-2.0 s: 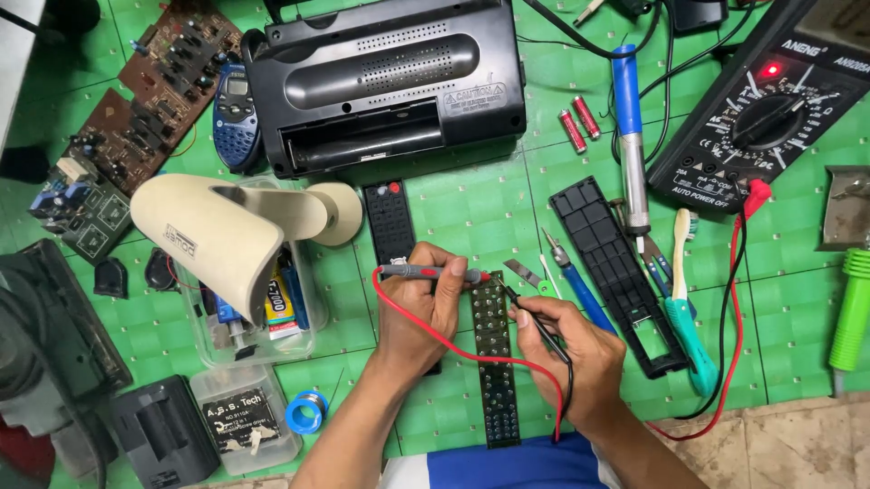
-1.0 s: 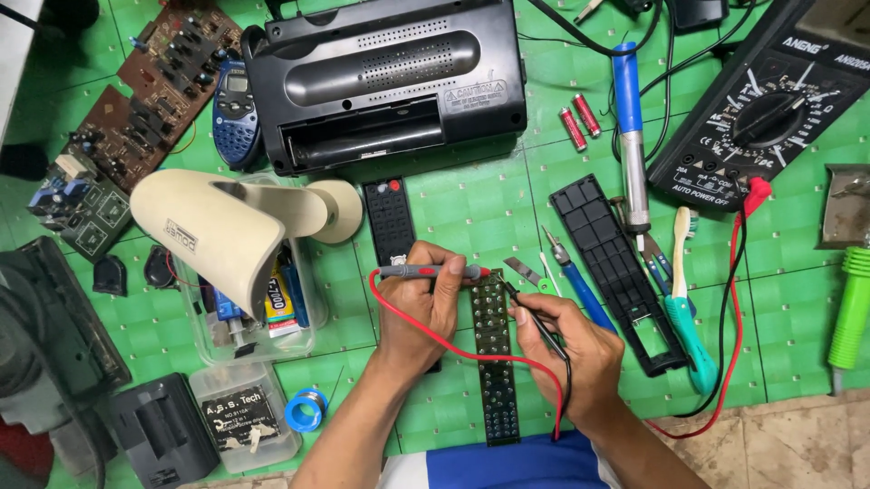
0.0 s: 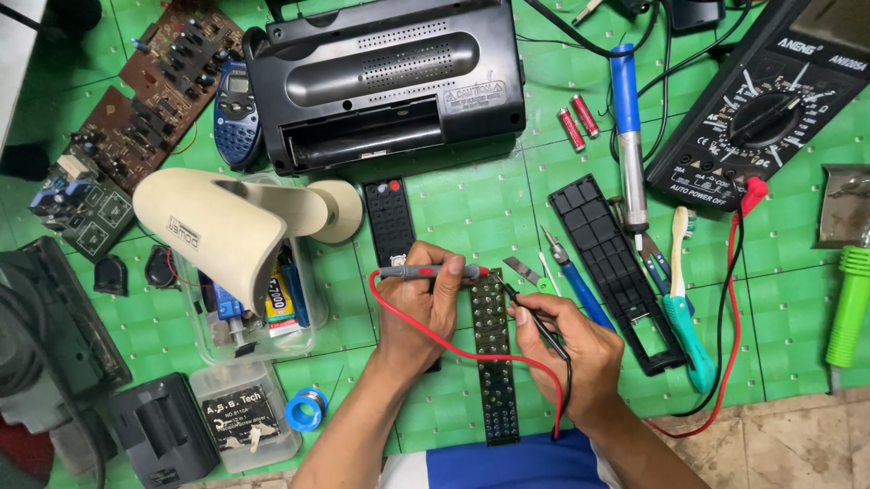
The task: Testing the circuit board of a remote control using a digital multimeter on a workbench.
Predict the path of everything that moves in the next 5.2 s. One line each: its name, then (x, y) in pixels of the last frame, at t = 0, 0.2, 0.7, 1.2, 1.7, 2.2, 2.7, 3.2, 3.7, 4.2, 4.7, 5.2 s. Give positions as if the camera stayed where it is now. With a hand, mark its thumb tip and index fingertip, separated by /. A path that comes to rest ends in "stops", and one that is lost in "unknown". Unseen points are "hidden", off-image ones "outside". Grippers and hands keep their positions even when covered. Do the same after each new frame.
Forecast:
long dark green remote control circuit board: (495, 357) (495, 357) (495, 357) (495, 357) (495, 357) (495, 357) (495, 357) (495, 357) (505, 346) (503, 322) (503, 356) (498, 364)
grey and red multimeter probe with red lead: (431, 272) (431, 271) (432, 271) (432, 271) (425, 277) (415, 315) (525, 258) (562, 275) (551, 224) (544, 222) (546, 244) (546, 244)
black multimeter probe with black lead: (538, 325) (539, 324) (539, 324) (539, 324) (542, 327) (558, 341) (619, 319) (606, 309) (566, 279) hidden hidden hidden
left hand: (456, 258)/(458, 270) (456, 257)/(458, 270) (455, 257)/(458, 271) (456, 257)/(459, 271) (445, 262)/(453, 271) (438, 305)/(446, 284) (508, 311)/(546, 265) (541, 341)/(573, 279) (537, 328)/(454, 272) (507, 331)/(494, 309) (495, 331)/(499, 302) (482, 344)/(504, 311)
right hand: (520, 312)/(521, 299) (521, 311)/(521, 299) (521, 311)/(521, 299) (521, 311)/(521, 299) (524, 314)/(528, 297) (535, 322)/(537, 308) (638, 336)/(613, 275) (584, 322)/(595, 271) (559, 260)/(547, 234) (553, 252)/(543, 237) (567, 288)/(565, 280) (503, 317)/(510, 308)

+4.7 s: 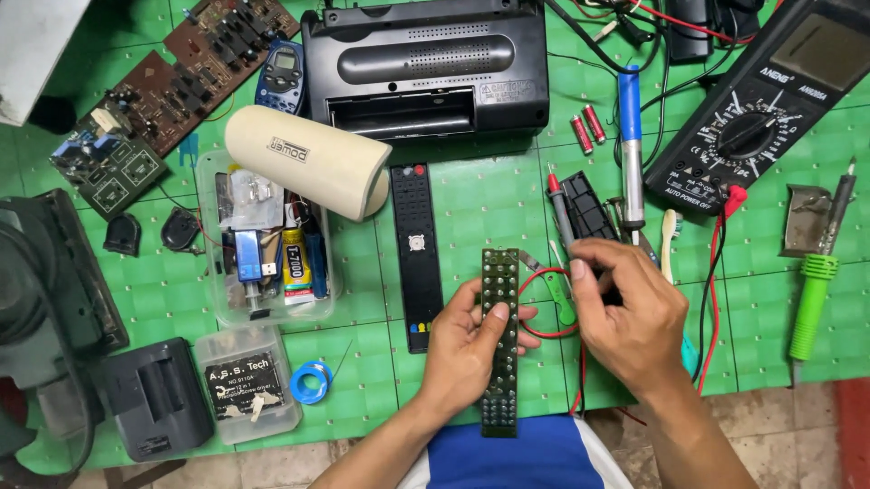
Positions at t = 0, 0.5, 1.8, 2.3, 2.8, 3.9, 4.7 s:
left hand: (506, 306)/(507, 283) (494, 315)/(513, 290) (486, 304)/(511, 313) (486, 304)/(512, 312) (484, 302)/(513, 305) (484, 306)/(509, 287) (478, 300)/(511, 316)
right hand: (579, 261)/(578, 254) (521, 285)/(528, 276) (512, 276)/(516, 277) (512, 277)/(517, 283) (509, 281)/(514, 279) (506, 277)/(507, 276) (522, 277)/(502, 280)

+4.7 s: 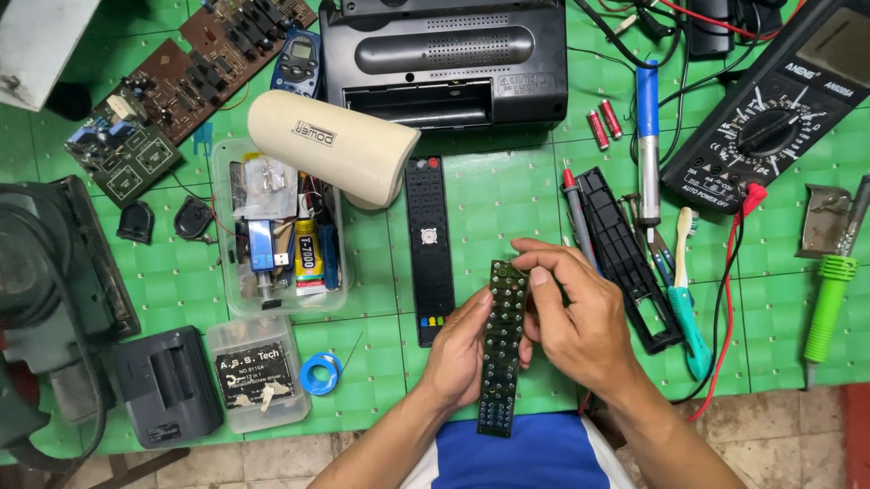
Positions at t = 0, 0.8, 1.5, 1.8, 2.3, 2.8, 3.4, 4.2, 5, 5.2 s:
left hand: (492, 294)/(525, 310) (495, 298)/(523, 292) (497, 301)/(521, 281) (499, 303)/(522, 282) (503, 304)/(524, 287) (502, 303)/(528, 288) (502, 303)/(514, 288) (503, 305)/(529, 289) stops
right hand: (539, 271)/(518, 274) (516, 274)/(520, 264) (520, 270)/(523, 270) (527, 274)/(526, 274) (528, 274)/(527, 275) (520, 276)/(521, 264) (524, 275)/(525, 270) (525, 275)/(527, 272) stops

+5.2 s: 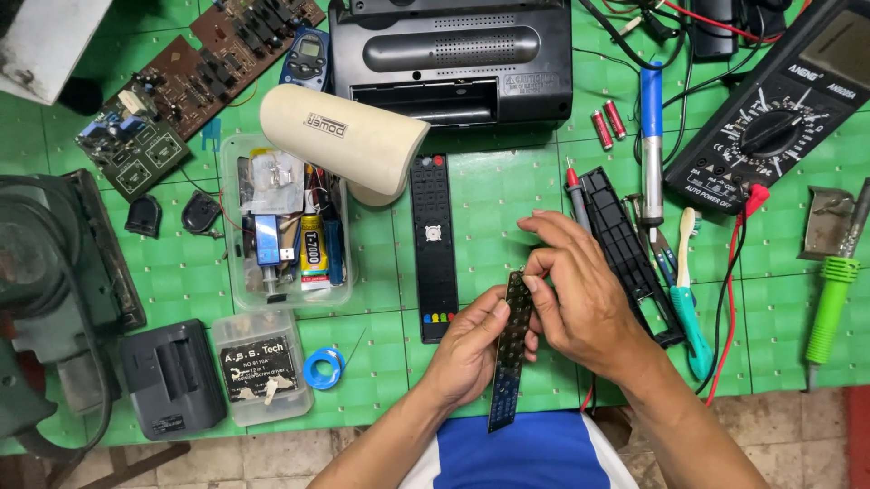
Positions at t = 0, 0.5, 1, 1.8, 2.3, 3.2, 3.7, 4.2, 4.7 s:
right hand: (534, 275)/(533, 274) (521, 273)/(523, 255) (526, 271)/(524, 263) (527, 270)/(528, 266) (531, 273)/(532, 271) (530, 282)/(527, 275) (529, 277)/(529, 268) (566, 273)/(561, 259) (540, 259)/(538, 259)

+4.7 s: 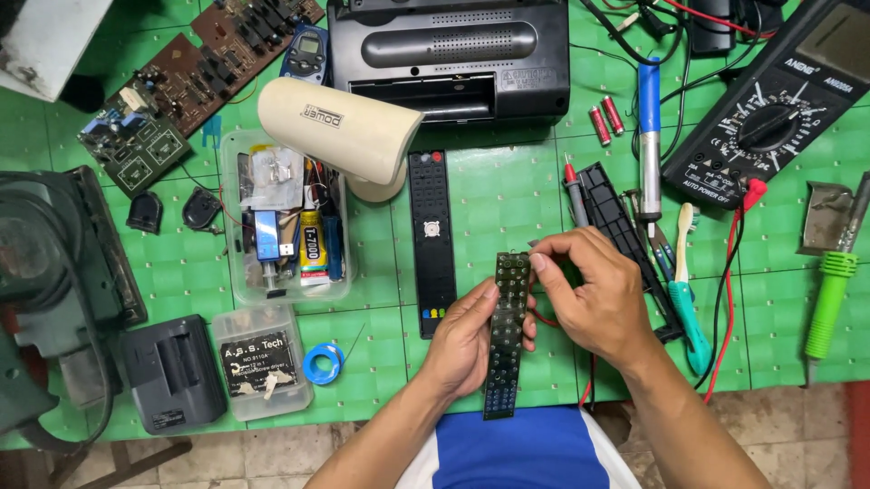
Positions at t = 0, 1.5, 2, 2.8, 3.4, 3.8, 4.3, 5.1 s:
right hand: (537, 253)/(536, 252) (515, 265)/(519, 264) (519, 264)/(522, 262) (511, 252)/(509, 255) (532, 231)/(513, 239) (532, 258)/(528, 250) (532, 256)/(525, 257) (536, 239)/(527, 254)

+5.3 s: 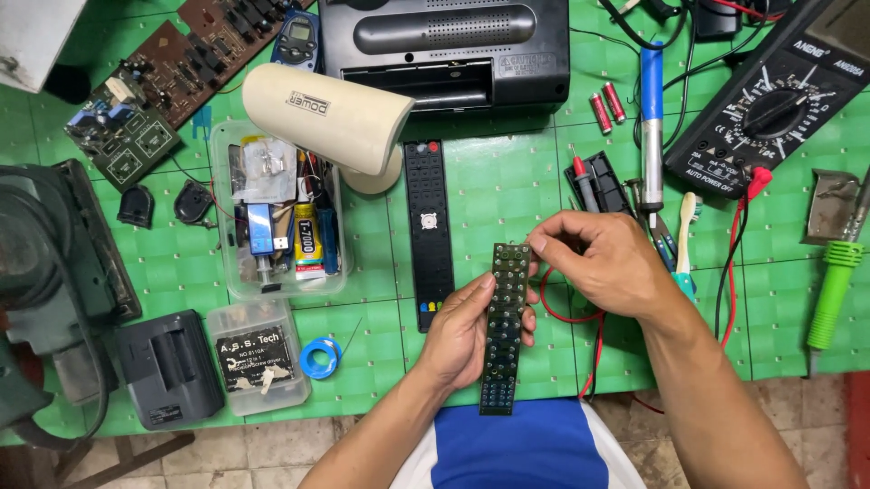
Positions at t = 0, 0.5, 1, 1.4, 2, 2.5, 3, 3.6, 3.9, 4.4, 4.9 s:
left hand: (496, 271)/(530, 284) (495, 272)/(530, 282) (492, 274)/(528, 286) (492, 280)/(525, 277) (496, 286)/(526, 272) (496, 287)/(527, 270) (498, 291)/(530, 278) (500, 293)/(533, 282) (500, 291)/(533, 279) (493, 278)/(526, 268) (493, 283)/(520, 269)
right hand: (533, 242)/(527, 250) (551, 240)/(529, 237) (534, 265)/(524, 243) (531, 266)/(519, 244) (531, 259)/(524, 254) (528, 257)/(526, 255) (528, 262)/(527, 263) (527, 270)/(531, 271) (530, 270)/(530, 267) (554, 243)/(528, 229) (522, 260)/(518, 237)

